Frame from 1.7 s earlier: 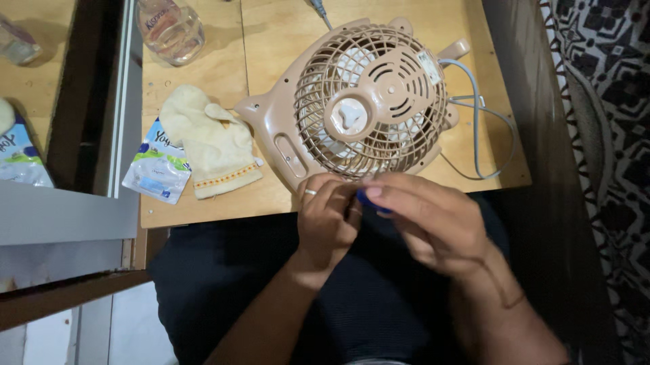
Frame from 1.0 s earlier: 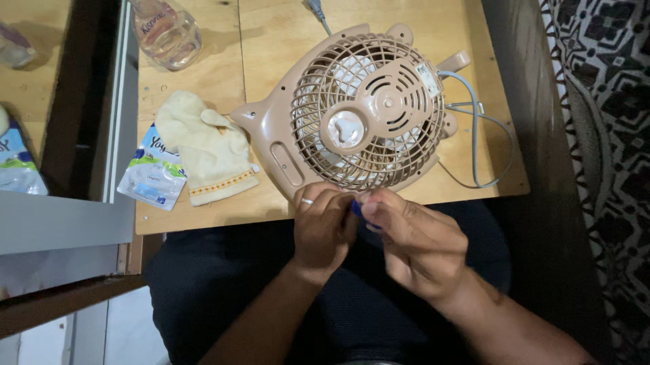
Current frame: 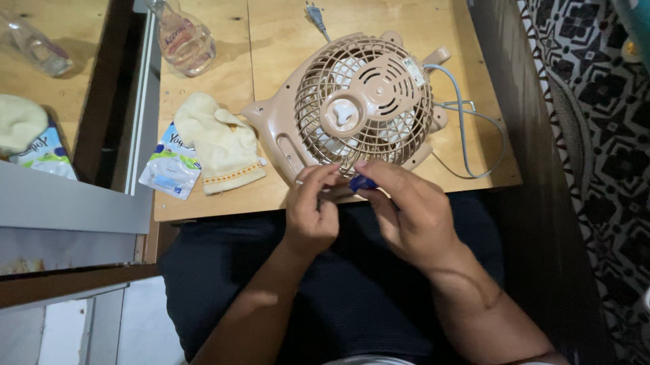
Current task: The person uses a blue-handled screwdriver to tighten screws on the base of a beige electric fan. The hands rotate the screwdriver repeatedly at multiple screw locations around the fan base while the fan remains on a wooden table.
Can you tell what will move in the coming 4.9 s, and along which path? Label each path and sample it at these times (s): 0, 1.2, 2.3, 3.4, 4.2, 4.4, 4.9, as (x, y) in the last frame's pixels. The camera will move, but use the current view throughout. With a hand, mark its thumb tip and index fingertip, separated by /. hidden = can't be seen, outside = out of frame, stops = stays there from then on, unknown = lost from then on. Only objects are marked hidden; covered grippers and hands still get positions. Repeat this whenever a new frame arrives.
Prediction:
blue-handled screwdriver: (360, 184) (331, 194) (314, 206) (311, 221) (311, 208) (313, 206) (317, 205)
left hand: (321, 197)/(335, 166) (297, 186)/(298, 159) (317, 189)/(304, 162) (315, 205)/(302, 172) (309, 209)/(309, 199) stops
right hand: (364, 190)/(364, 166) (336, 200)/(347, 177) (333, 222)/(307, 214) (319, 214)/(309, 201) (310, 211)/(316, 196) (309, 209)/(319, 190) (306, 208)/(323, 181)

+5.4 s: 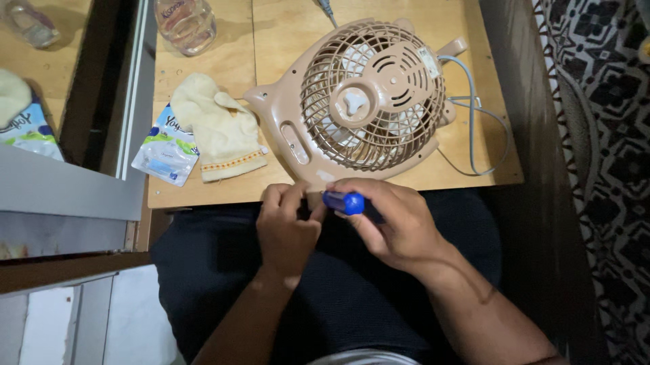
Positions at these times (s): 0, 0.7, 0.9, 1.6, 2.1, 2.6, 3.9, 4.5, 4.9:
beige electric fan: (363, 100) (363, 97) (365, 98) (366, 100) (379, 94) (382, 88) (383, 88) (385, 96) (385, 96)
blue-handled screwdriver: (338, 201) (335, 203) (339, 200) (523, 143) (498, 161) (498, 167) (475, 168) (434, 162) (433, 162)
left hand: (320, 200)/(306, 185) (322, 195)/(311, 178) (321, 200)/(311, 181) (308, 183)/(290, 171) (294, 164)/(277, 150) (289, 163)/(270, 150) (297, 165)/(293, 163) (375, 210)/(377, 195) (378, 197)/(375, 183)
right hand: (344, 213)/(340, 186) (327, 208)/(345, 191) (322, 204)/(348, 186) (521, 145)/(553, 136) (495, 164)/(518, 154) (494, 168)/(518, 157) (465, 171)/(488, 152) (429, 173)/(453, 145) (429, 170)/(449, 145)

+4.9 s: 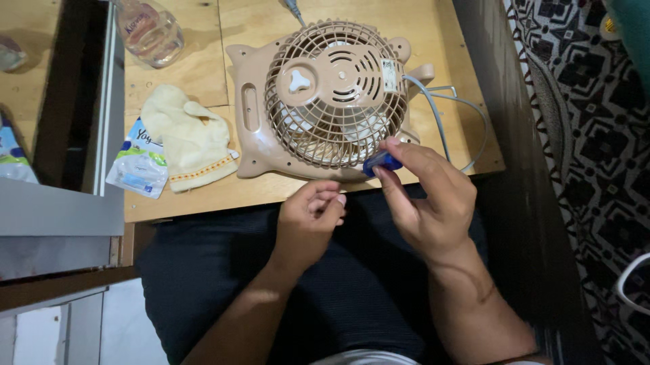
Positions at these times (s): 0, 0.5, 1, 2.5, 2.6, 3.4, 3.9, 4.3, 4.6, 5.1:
blue-handled screwdriver: (379, 163) (376, 161) (392, 142) (391, 148) (394, 144) (393, 150) (390, 149) (390, 149) (390, 154) (381, 152)
left hand: (343, 199)/(341, 184) (340, 184)/(352, 173) (339, 162)/(341, 154) (346, 164)/(353, 154) (346, 165)/(352, 154) (344, 164)/(351, 153) (344, 162)/(350, 153) (346, 164)/(355, 159) (345, 164)/(348, 156) (344, 163)/(348, 153)
right hand: (378, 171)/(391, 145) (378, 169)/(388, 138) (405, 145)/(408, 104) (391, 158)/(399, 130) (399, 154)/(402, 117) (386, 158)/(407, 121) (380, 154)/(408, 122) (391, 158)/(414, 116) (408, 158)/(403, 130) (399, 152)/(401, 130)

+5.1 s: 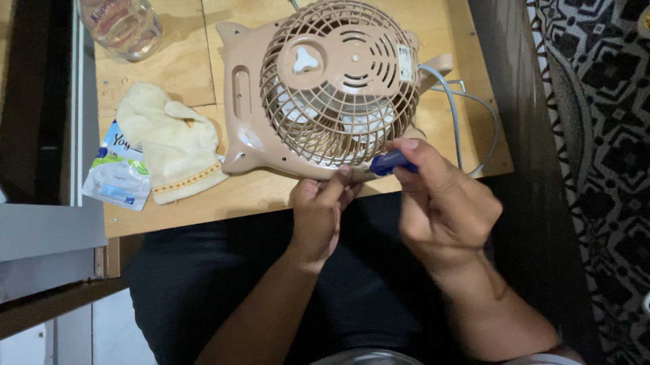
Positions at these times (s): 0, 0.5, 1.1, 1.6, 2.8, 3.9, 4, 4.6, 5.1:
beige electric fan: (327, 90) (328, 91) (327, 91) (329, 89) (313, 88) (318, 98) (321, 99) (323, 107) (324, 106)
blue-handled screwdriver: (387, 162) (389, 167) (387, 169) (393, 171) (532, 106) (492, 132) (480, 131) (467, 137) (464, 131)
left hand: (344, 167)/(348, 156) (345, 168)/(350, 164) (344, 169)/(347, 159) (343, 166)/(351, 163) (338, 171)/(339, 159) (342, 184)/(343, 172) (343, 183)/(346, 176) (342, 185)/(343, 171) (342, 182)/(344, 170)
right hand: (407, 161)/(411, 139) (397, 168)/(411, 139) (407, 169)/(407, 146) (404, 169)/(418, 144) (560, 108)/(590, 91) (496, 137)/(524, 119) (483, 133)/(509, 116) (465, 132)/(493, 114) (471, 110)/(498, 110)

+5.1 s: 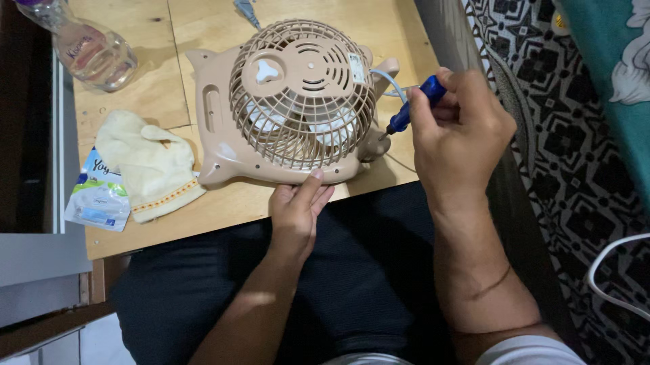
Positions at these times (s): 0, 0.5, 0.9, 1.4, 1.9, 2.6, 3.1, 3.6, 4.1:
blue-handled screwdriver: (411, 108) (412, 110) (415, 102) (383, 121) (205, 118) (193, 123) (162, 135) (172, 129) (191, 123)
left hand: (315, 173)/(317, 164) (317, 174)/(319, 167) (323, 183)/(331, 190) (212, 136)/(178, 112) (229, 169)/(217, 134) stops
right hand: (415, 89)/(436, 86) (406, 97)/(438, 82) (429, 90)/(451, 68) (409, 111)/(446, 89) (224, 123)/(209, 92) (215, 125)/(200, 112) (182, 138)/(156, 120) (170, 137)/(167, 114) (169, 134)/(185, 114)

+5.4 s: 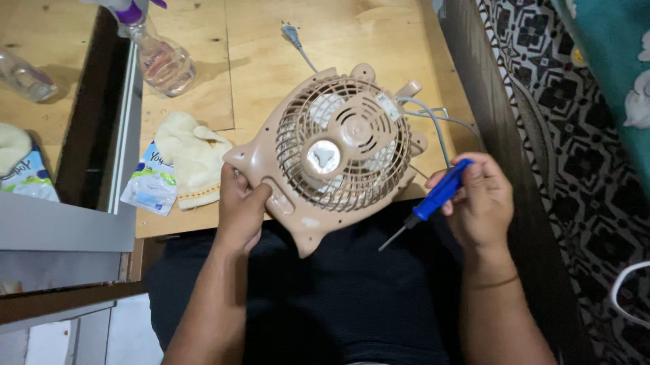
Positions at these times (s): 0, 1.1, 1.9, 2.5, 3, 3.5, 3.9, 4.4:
beige electric fan: (333, 150) (331, 172) (331, 167) (333, 167) (327, 166) (320, 163) stops
blue-handled screwdriver: (431, 203) (329, 135) (246, 92) (240, 101) (227, 110) (226, 112) (215, 123) (229, 106)
left hand: (269, 188)/(250, 154) (265, 182)/(257, 155) (257, 162)/(262, 142) (257, 163)/(260, 143) (256, 161)/(225, 133) (251, 144)/(227, 123) (252, 147)/(242, 129) (254, 141)/(235, 118)
right hand: (477, 163)/(457, 162) (331, 143)/(347, 110) (245, 94)/(246, 59) (239, 108)/(236, 74) (230, 122)/(208, 88) (231, 115)/(216, 90) (235, 121)/(207, 88) (226, 120)/(218, 95)

